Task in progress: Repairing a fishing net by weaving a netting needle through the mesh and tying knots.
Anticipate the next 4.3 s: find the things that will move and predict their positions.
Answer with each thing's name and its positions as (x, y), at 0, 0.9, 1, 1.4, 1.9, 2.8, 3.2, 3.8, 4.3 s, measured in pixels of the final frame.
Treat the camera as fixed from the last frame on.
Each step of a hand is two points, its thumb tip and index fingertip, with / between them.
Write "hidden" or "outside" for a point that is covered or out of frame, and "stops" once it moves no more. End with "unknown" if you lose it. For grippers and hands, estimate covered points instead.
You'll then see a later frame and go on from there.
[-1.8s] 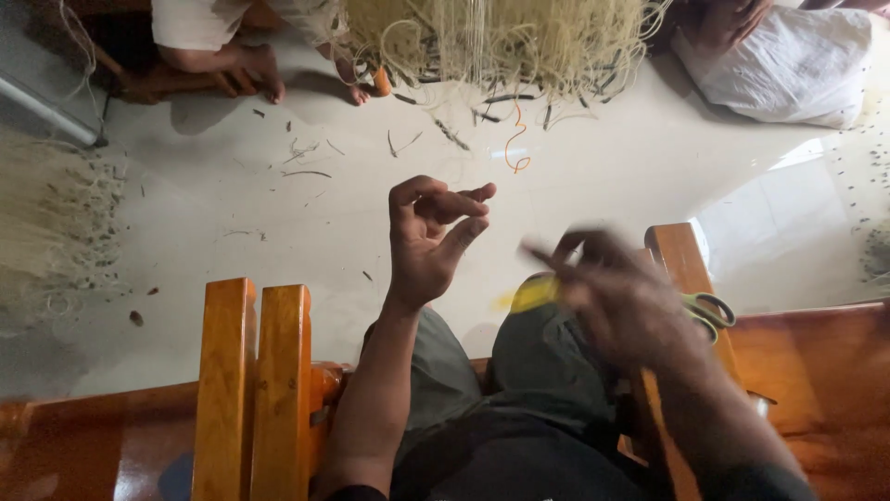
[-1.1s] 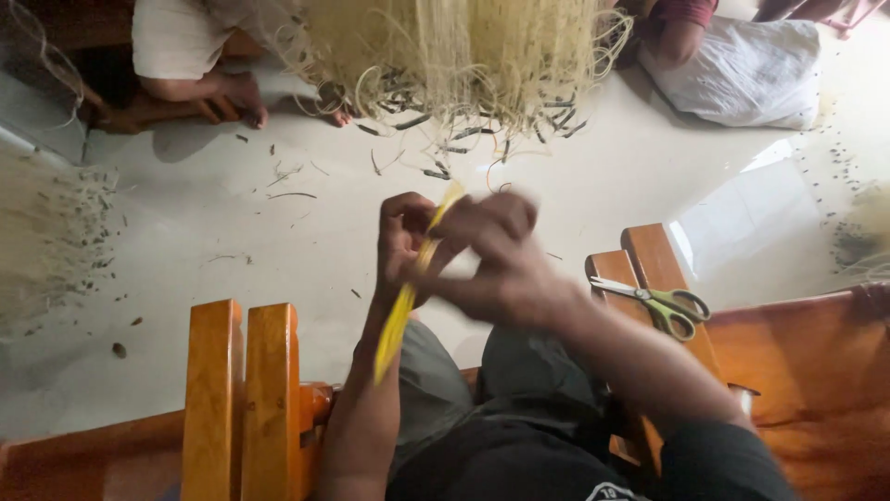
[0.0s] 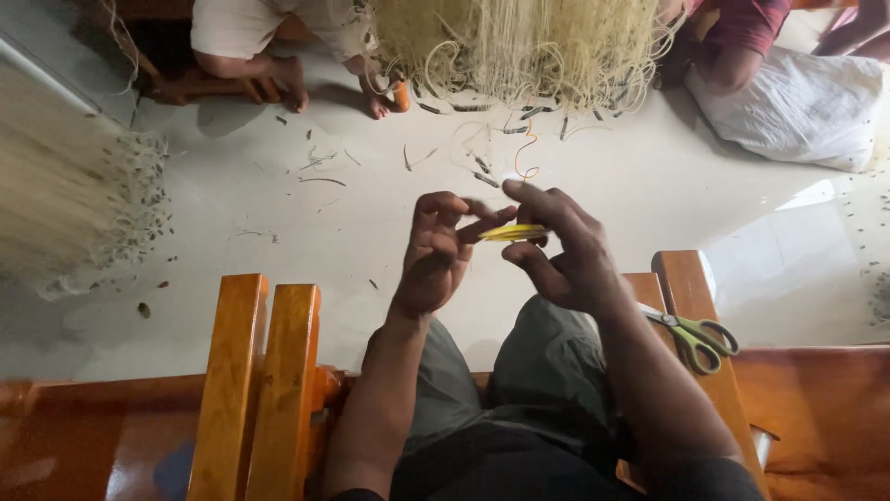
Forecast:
yellow netting needle: (520, 232) (467, 362) (467, 362) (470, 360) (563, 421) (575, 217) (526, 205) (504, 199) hidden
pale fishing net with sinkers: (517, 53) (522, 63) (521, 64) (523, 71) (516, 70) (519, 50) (518, 48) (525, 56) (517, 62)
left hand: (436, 244)/(458, 206) (464, 217)/(461, 208) (464, 218)/(464, 208) (465, 223)/(465, 212) (468, 216)/(470, 209) (455, 190)/(471, 204) (479, 202)/(487, 212) (518, 201)/(520, 193) (481, 172)/(493, 187)
right hand: (505, 250)/(511, 188) (479, 357)/(452, 340) (481, 359)/(455, 343) (476, 358)/(455, 346) (524, 410)/(496, 404) (598, 214)/(597, 189) (536, 211)/(550, 173) (497, 211)/(512, 155) outside

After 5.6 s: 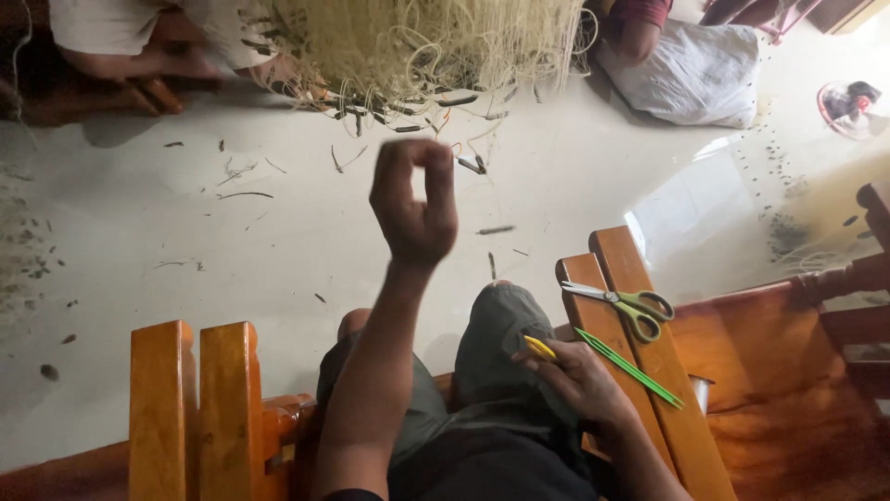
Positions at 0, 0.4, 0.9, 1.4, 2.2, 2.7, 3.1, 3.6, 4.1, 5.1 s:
yellow netting needle: (541, 348) (585, 368) (644, 312) (645, 295) (543, 308) (519, 321) (556, 323) (571, 309) (467, 351) (479, 256)
pale fishing net with sinkers: (431, 53) (446, 51) (432, 57) (412, 51) (417, 48) (426, 46) (437, 40) (448, 55) (444, 69) (408, 83)
left hand: (436, 154)/(442, 160) (496, 77)/(509, 104) (135, 120)/(210, 164) (133, 137)/(121, 109) (314, 196)/(315, 162) (354, 153)/(344, 148) (459, 100)/(500, 144) (410, 168)/(417, 172) (353, 234)/(350, 223) (426, 272)/(371, 252)
right hand: (528, 361)/(514, 359) (564, 381)/(550, 380) (616, 312)/(598, 314) (612, 301)/(595, 306) (522, 321)/(507, 325) (501, 336)/(487, 334) (534, 336)/(517, 337) (547, 322)/(530, 322) (456, 365)/(443, 364) (509, 257)/(502, 209)

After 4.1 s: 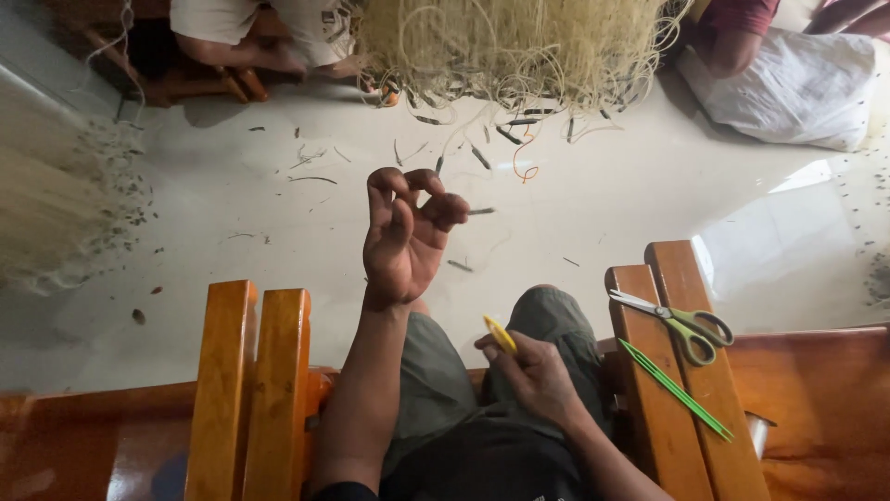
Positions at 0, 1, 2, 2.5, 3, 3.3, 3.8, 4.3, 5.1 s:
yellow netting needle: (502, 337) (523, 237) (514, 231) (510, 228) (624, 277) (500, 253) (425, 367) (445, 357) (434, 388)
pale fishing net with sinkers: (508, 53) (471, 64) (507, 58) (505, 54) (486, 52) (489, 61) (482, 66) (502, 66) (526, 52)
left hand: (406, 204)/(405, 196) (470, 248)/(421, 220) (486, 215)/(450, 189) (442, 277)/(419, 206) (422, 249)/(436, 213) (427, 230)/(416, 201) (444, 233)/(432, 217) (435, 238)/(428, 223) (461, 232)/(434, 187)
right hand: (490, 348)/(477, 347) (552, 240)/(550, 192) outside/(405, 495) (537, 236)/(527, 224) (573, 274)/(572, 261) (490, 271)/(503, 272) (443, 365)/(417, 348) (457, 363)/(437, 348) (460, 365)/(421, 357)

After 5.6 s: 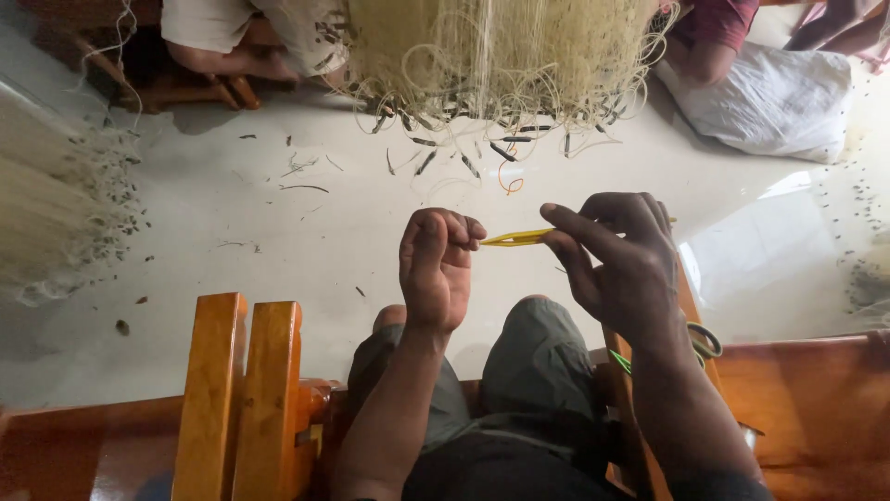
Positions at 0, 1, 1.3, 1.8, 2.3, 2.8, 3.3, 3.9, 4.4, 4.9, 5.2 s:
yellow netting needle: (526, 238) (839, 308) (630, 284) (529, 331) (555, 321) (559, 321) (475, 356) (487, 400) (469, 236) (453, 394) (503, 307)
pale fishing net with sinkers: (498, 58) (488, 50) (490, 56) (495, 60) (503, 63) (500, 62) (489, 67) (490, 70) (501, 77) stops
left hand: (434, 219)/(448, 234) (487, 179)/(498, 191) (478, 182)/(485, 201) (490, 181)/(531, 183) (489, 187)/(511, 195) (457, 218)/(463, 223) (395, 251)/(397, 239) (477, 263)/(437, 235) (485, 270)/(442, 234) (472, 229)/(438, 202) (449, 252)/(428, 212)
right hand: (548, 235)/(548, 210) (814, 264)/(872, 288) (612, 310)/(627, 274) (521, 339)/(510, 330) (541, 330)/(531, 323) (543, 331)/(533, 321) (471, 359)/(454, 349) (523, 397)/(487, 338) (487, 231)/(506, 206) outside (508, 345)/(494, 329)

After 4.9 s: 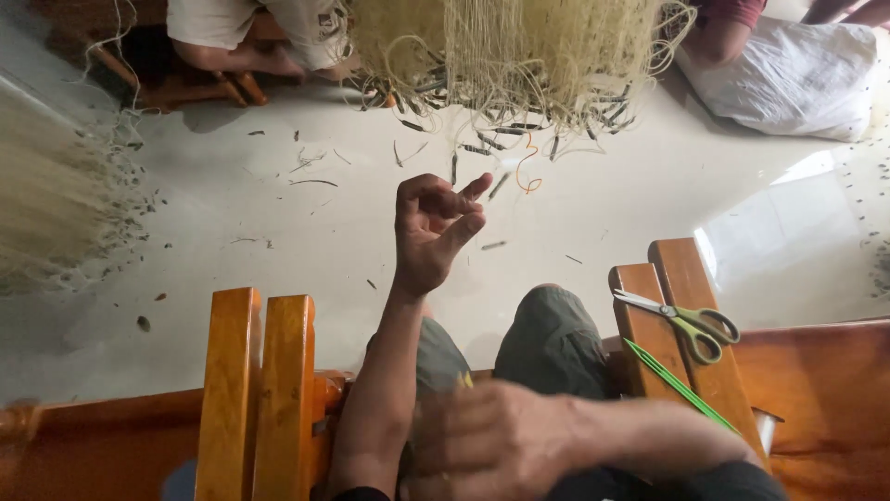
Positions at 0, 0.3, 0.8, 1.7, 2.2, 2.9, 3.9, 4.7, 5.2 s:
yellow netting needle: (464, 383) (513, 295) (488, 228) (468, 299) (479, 309) (487, 352) (551, 199) (601, 235) (596, 232)
pale fishing net with sinkers: (508, 56) (508, 60) (499, 50) (497, 51) (504, 67) (500, 73) (495, 48) (504, 45) (505, 52)
left hand: (481, 218)/(446, 191) (458, 242)/(436, 202) (453, 238)/(461, 209) (463, 214)/(457, 195) (463, 221)/(463, 206) (466, 227)/(472, 222) (452, 195)/(471, 207) (484, 166)/(495, 181) (474, 168)/(483, 181)
right hand: (436, 495)/(410, 489) (519, 333)/(505, 318) (513, 234)/(503, 212) (475, 303)/(457, 285) (488, 314)/(466, 299) (483, 343)/(458, 332) (543, 199)/(545, 192) (625, 274)/(595, 224) (584, 257)/(595, 237)

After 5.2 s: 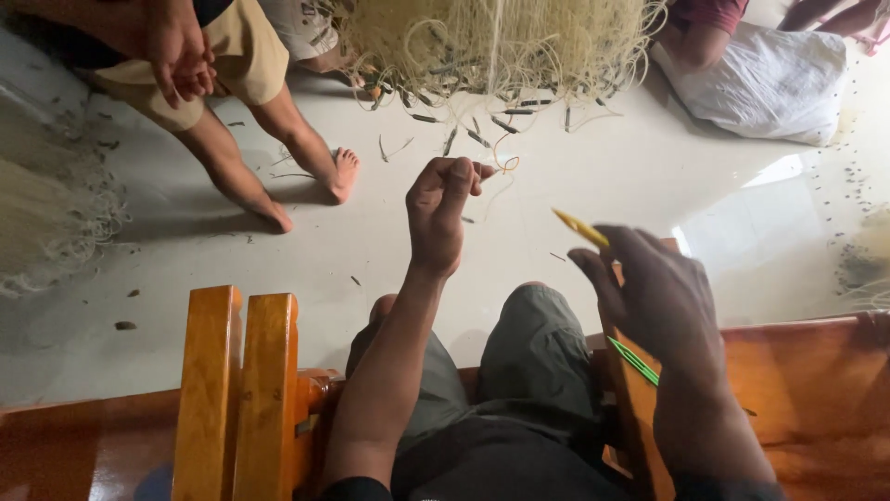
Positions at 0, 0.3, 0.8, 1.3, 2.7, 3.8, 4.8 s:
yellow netting needle: (587, 232) (560, 331) (562, 299) (604, 293) (502, 357) (460, 303) (502, 228)
pale fishing net with sinkers: (498, 49) (497, 55) (492, 36) (493, 28) (494, 34) (484, 52) (504, 52)
left hand: (465, 167)/(474, 180) (525, 184)/(513, 187) (496, 147)/(569, 156) (528, 152)/(541, 123) (492, 239)/(474, 224) (516, 238)/(490, 202) (471, 232)/(473, 198)
right hand: (575, 258)/(585, 237) (534, 333)/(520, 327) (541, 309)/(528, 302) (575, 297)/(563, 293) (497, 361)/(477, 345) (475, 326)/(463, 326) (515, 229)/(503, 207)

